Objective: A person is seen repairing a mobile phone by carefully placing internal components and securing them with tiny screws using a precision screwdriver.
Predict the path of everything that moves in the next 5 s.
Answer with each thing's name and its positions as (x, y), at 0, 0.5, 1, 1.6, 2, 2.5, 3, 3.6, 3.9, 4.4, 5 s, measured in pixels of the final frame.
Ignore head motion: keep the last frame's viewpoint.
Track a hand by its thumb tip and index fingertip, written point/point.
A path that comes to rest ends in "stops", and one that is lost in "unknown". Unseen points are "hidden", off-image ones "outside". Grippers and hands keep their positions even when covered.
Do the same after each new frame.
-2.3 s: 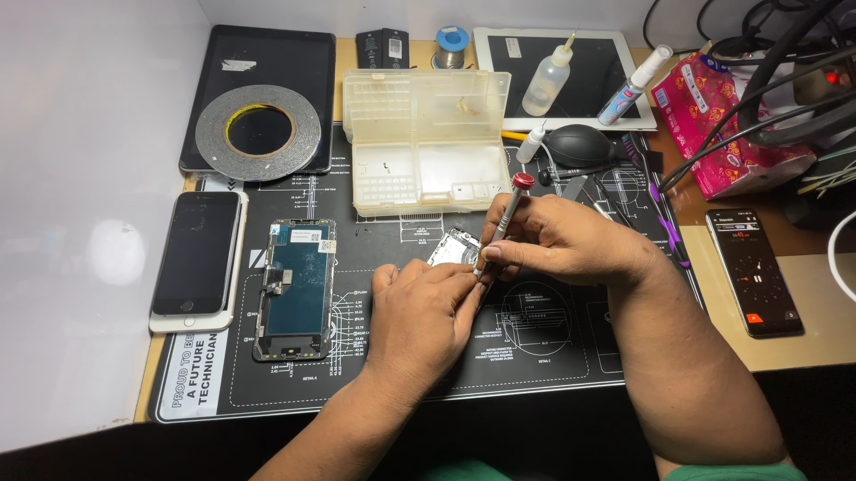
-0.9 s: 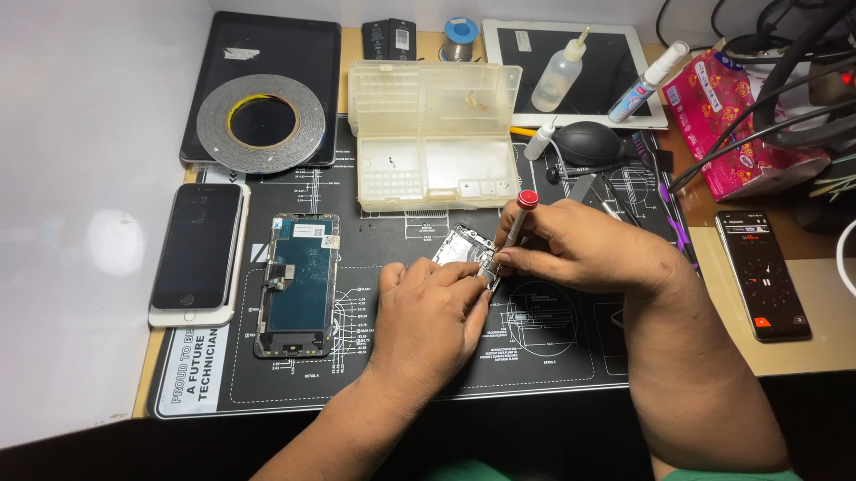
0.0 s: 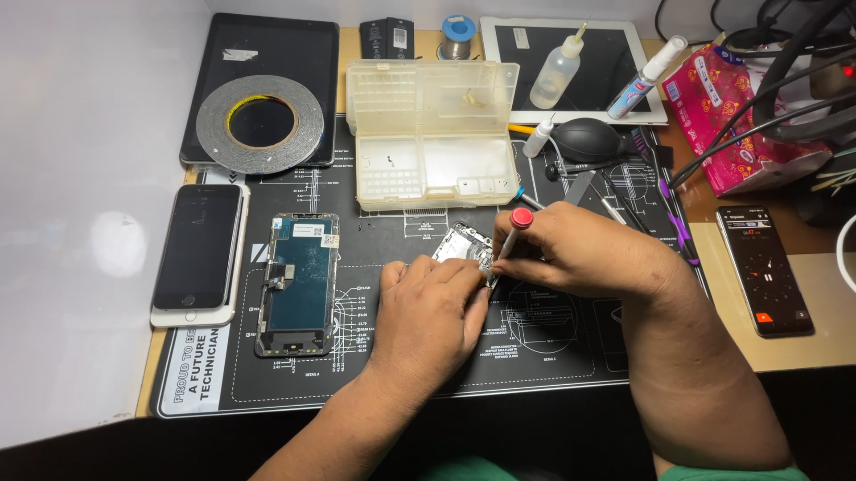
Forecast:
silver precision screwdriver with red cap: (508, 244) (496, 240) (516, 242) (514, 258) (516, 253) (513, 253) (519, 250) (523, 240) (576, 205) (547, 216) (544, 220)
left hand: (484, 288)/(482, 281) (483, 292)/(484, 284) (482, 294)/(491, 277) (483, 293)/(490, 276) (482, 292)/(491, 275) (481, 295)/(490, 275) (484, 295)/(491, 273) (480, 297)/(493, 274) (481, 297)/(490, 265) (479, 301)/(499, 271) (478, 300)/(497, 263)
right hand: (500, 264)/(502, 259) (487, 272)/(494, 259) (510, 265)/(537, 189) (516, 257)/(508, 228) (514, 258)/(508, 221) (519, 251)/(514, 213) (519, 251)/(520, 216) (518, 249)/(522, 200) (561, 218)/(628, 142) (534, 228)/(554, 169) (533, 229)/(544, 175)

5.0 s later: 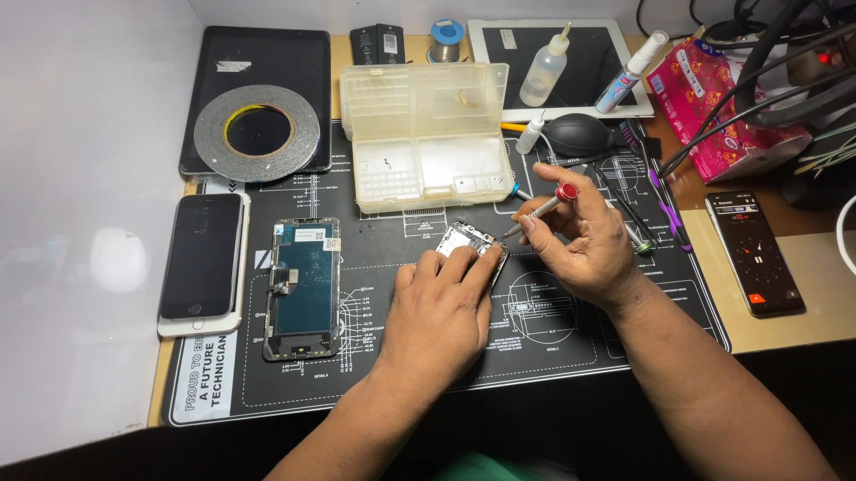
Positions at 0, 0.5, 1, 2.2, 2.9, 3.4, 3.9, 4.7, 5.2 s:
silver precision screwdriver with red cap: (538, 214) (539, 215) (572, 154) (530, 161) (561, 147) (537, 153) (534, 158) (547, 155) (546, 159)
left hand: (478, 294)/(495, 258) (480, 297)/(495, 259) (489, 300)/(498, 249) (482, 298)/(495, 249) (462, 252)/(444, 187) (477, 211)/(470, 176) (471, 204)/(475, 196) (485, 201)/(475, 198) (488, 205)/(477, 201)
right hand: (528, 222)/(536, 169) (518, 227)/(510, 208) (545, 172)/(549, 157) (507, 176)/(504, 169) (535, 162)/(536, 152) (519, 161)/(515, 157) (518, 166)/(513, 162) (533, 164)/(525, 157) (528, 167)/(523, 161)

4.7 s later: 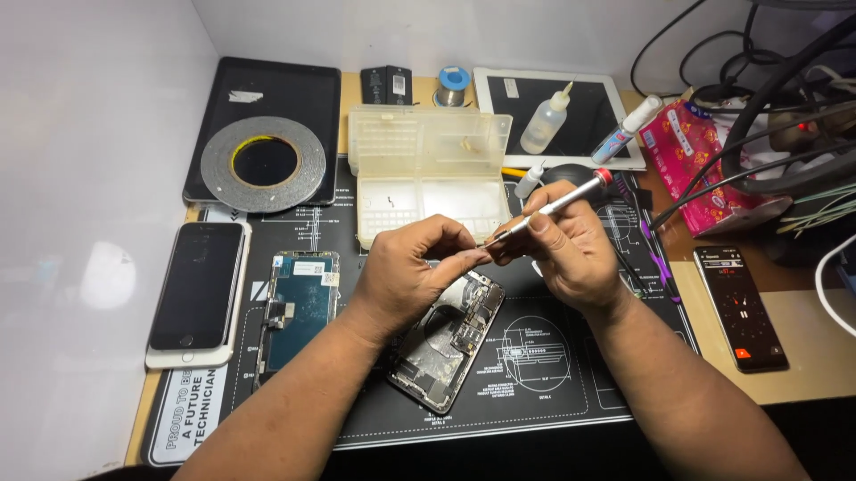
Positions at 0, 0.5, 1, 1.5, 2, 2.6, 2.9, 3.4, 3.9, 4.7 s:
silver precision screwdriver with red cap: (550, 208) (549, 212) (549, 212) (551, 212) (516, 262) (510, 266) (510, 268) (511, 268) (512, 252) (519, 243)
left hand: (488, 250)/(479, 246) (491, 254)/(480, 249) (490, 255)/(479, 249) (491, 254)/(477, 240) (441, 275)/(456, 265) (458, 302)/(467, 302) (460, 303)/(472, 302) (461, 301)/(471, 298) (470, 303)/(472, 288) (474, 292)/(475, 282)
right hand: (536, 216)/(528, 209) (531, 219)/(527, 212) (530, 221)/(527, 216) (532, 221)/(529, 216) (498, 284)/(493, 280) (496, 284)/(489, 283) (497, 285)/(488, 281) (497, 284)/(488, 281) (499, 270)/(491, 268) (504, 260)/(495, 258)

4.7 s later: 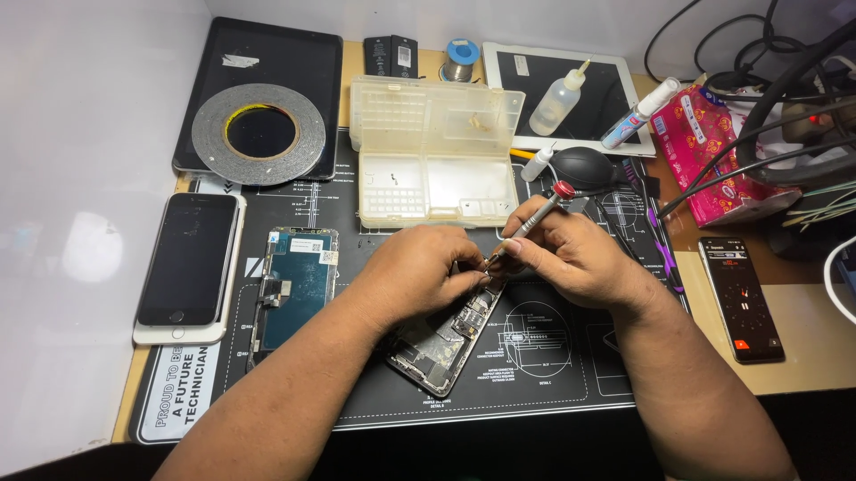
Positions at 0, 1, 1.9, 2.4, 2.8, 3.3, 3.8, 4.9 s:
silver precision screwdriver with red cap: (528, 224) (525, 238) (517, 243) (517, 245) (518, 257) (512, 266) (513, 262) (517, 260)
left hand: (478, 275)/(479, 264) (469, 275)/(473, 262) (467, 278)/(468, 261) (467, 278)/(468, 263) (466, 277)/(468, 261) (476, 266)/(476, 256) (510, 264)/(517, 254) (474, 232)/(493, 230)
right hand: (512, 242)/(502, 240) (506, 256)/(499, 254) (504, 260)/(499, 256) (502, 263)/(499, 258) (500, 274)/(499, 262) (499, 283)/(499, 273) (504, 282)/(519, 276) (513, 263)/(508, 244)

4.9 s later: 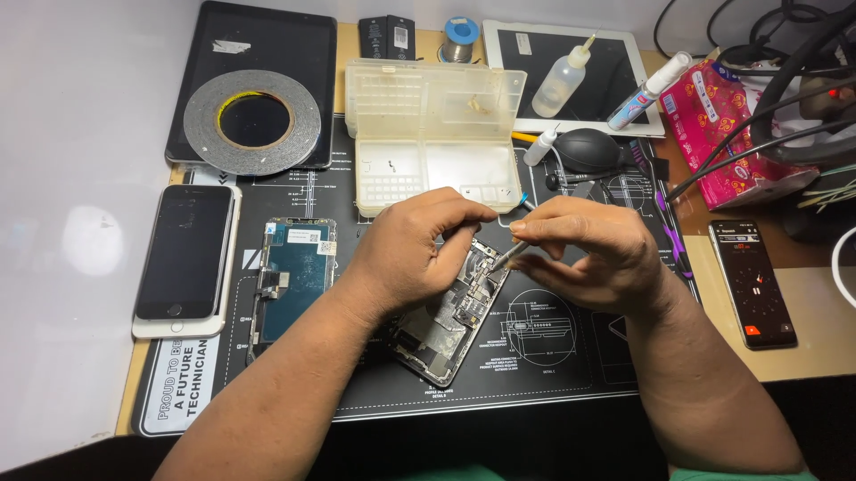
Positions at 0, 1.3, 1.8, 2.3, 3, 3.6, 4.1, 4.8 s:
silver precision screwdriver with red cap: (516, 249) (509, 239) (507, 239) (507, 238) (516, 236) (525, 228) stops
left hand: (472, 221)/(492, 218) (467, 231)/(487, 225) (469, 237)/(489, 229) (471, 238)/(489, 229) (471, 269)/(483, 249) (478, 270)/(478, 263) stops
right hand: (513, 252)/(507, 233) (511, 243)/(501, 206) (509, 244)/(497, 204) (509, 244)/(496, 205) (518, 240)/(513, 199) (529, 235)/(544, 188) stops

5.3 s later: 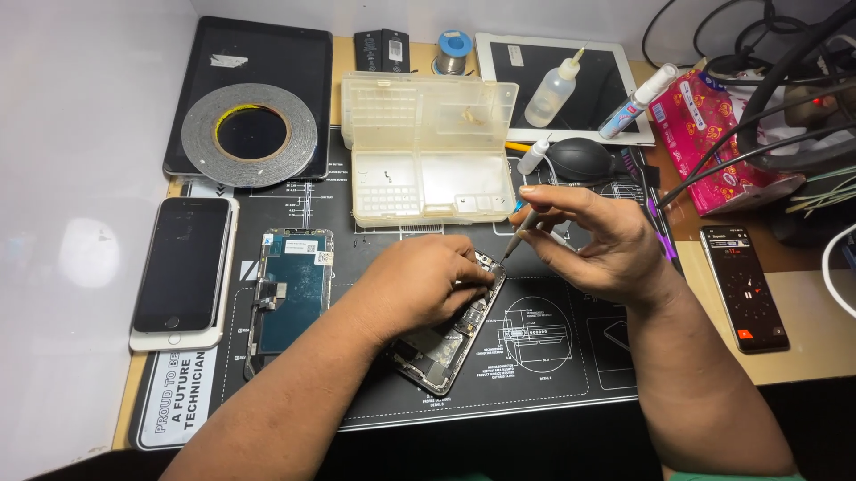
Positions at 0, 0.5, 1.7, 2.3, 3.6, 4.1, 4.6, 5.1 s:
silver precision screwdriver with red cap: (519, 234) (515, 234) (508, 237) (503, 240) (525, 206) (569, 169) (551, 178) (551, 195)
left hand: (477, 294)/(485, 285) (477, 298)/(484, 289) (476, 298)/(485, 290) (473, 304)/(482, 297) (474, 304)/(478, 295) (476, 285)/(480, 275) (468, 249)/(469, 238) (472, 240)/(472, 221)
right hand: (524, 234)/(520, 191) (518, 237)/(511, 195) (510, 243)/(500, 210) (510, 235)/(496, 207) (517, 231)/(542, 152) (538, 186)/(549, 169) (522, 198)/(529, 181) (524, 215)/(536, 195)

